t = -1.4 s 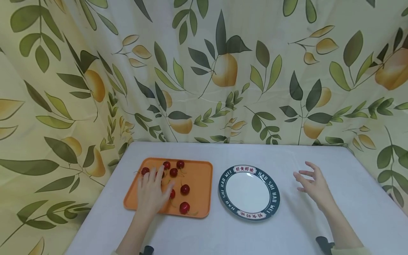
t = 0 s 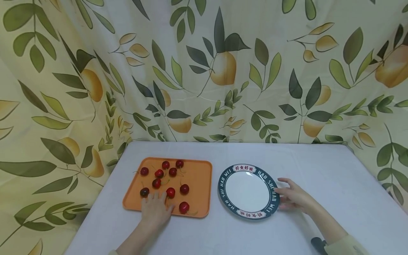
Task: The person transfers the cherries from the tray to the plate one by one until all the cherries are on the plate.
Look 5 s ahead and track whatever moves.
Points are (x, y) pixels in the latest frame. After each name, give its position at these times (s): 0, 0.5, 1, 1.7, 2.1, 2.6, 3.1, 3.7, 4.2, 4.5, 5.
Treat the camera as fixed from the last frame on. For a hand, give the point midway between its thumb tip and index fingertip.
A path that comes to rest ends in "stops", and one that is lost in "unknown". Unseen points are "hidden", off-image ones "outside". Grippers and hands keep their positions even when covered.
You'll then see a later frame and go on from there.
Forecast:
red cherry: (171, 192) (170, 192) (171, 191) (192, 168) (211, 162) (236, 165) (253, 176) (254, 178) (251, 176) stops
left hand: (178, 199) (173, 198) (171, 197) (191, 173) (209, 164) (234, 167) (251, 175) (254, 176) (245, 169) (235, 175) (209, 181)

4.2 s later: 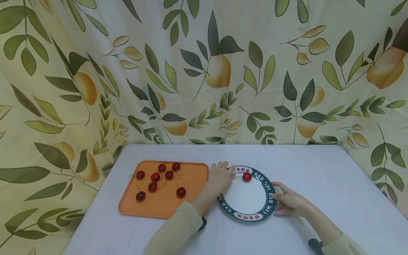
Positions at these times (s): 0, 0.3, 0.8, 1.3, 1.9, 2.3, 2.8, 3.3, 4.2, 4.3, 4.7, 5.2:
red cherry: (180, 210) (180, 210) (180, 210) (180, 210) (180, 210) (180, 209) (185, 206) (186, 205) (189, 208) (189, 207) (196, 194) (218, 174)
left hand: (241, 171) (231, 177) (206, 183) (194, 198) (189, 204) (188, 207) (191, 205) (193, 204) (189, 204) (188, 203) (196, 191) (218, 175)

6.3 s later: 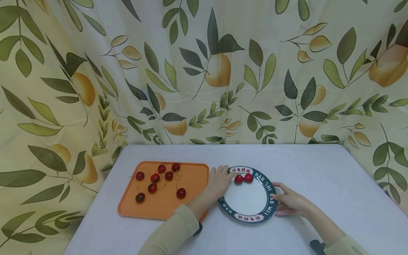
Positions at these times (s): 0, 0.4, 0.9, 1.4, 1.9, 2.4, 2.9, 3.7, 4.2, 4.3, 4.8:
left hand: (239, 176) (232, 177) (232, 175) (224, 172) (203, 174) (185, 175) (182, 184) (184, 188) (182, 190) stops

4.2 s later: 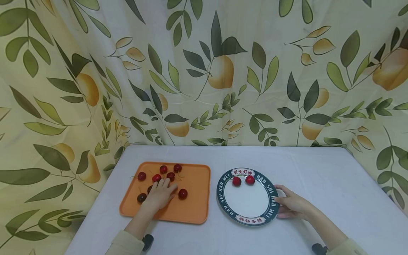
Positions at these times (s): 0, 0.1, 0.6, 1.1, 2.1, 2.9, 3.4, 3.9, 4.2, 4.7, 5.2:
dark red cherry: (183, 194) (183, 194) (184, 189) (201, 181) (248, 179) (261, 187) stops
left hand: (183, 191) (183, 191) (185, 193) (202, 184) (246, 181) (260, 187) (258, 188) (257, 182) (249, 177) (228, 175) (206, 173)

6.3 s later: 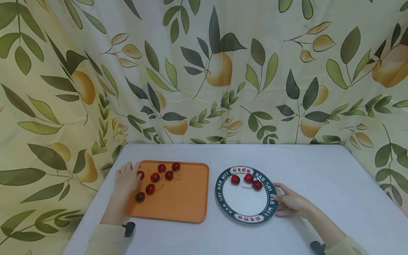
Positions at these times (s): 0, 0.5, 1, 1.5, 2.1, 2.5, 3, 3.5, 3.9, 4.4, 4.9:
dark red cherry: (141, 175) (141, 175) (141, 175) (139, 174) (141, 170) (156, 161) (182, 155) (213, 160) (229, 167) (241, 176) (246, 183)
left hand: (149, 169) (140, 174) (139, 177) (138, 178) (140, 172) (155, 163) (179, 158) (210, 163) (226, 168) (241, 176) (246, 182)

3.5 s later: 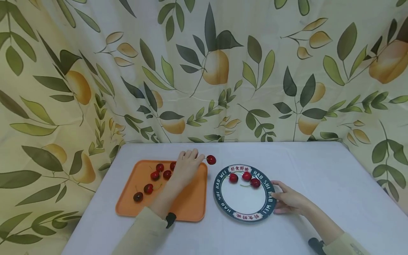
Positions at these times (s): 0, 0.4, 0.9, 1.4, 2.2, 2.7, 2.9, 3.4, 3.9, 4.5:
dark red cherry: (211, 159) (227, 166) (239, 175) (244, 182) stops
left hand: (207, 162) (224, 167) (239, 174) (244, 180) (240, 181) (232, 178) (227, 177) (204, 175) (177, 174) (152, 176)

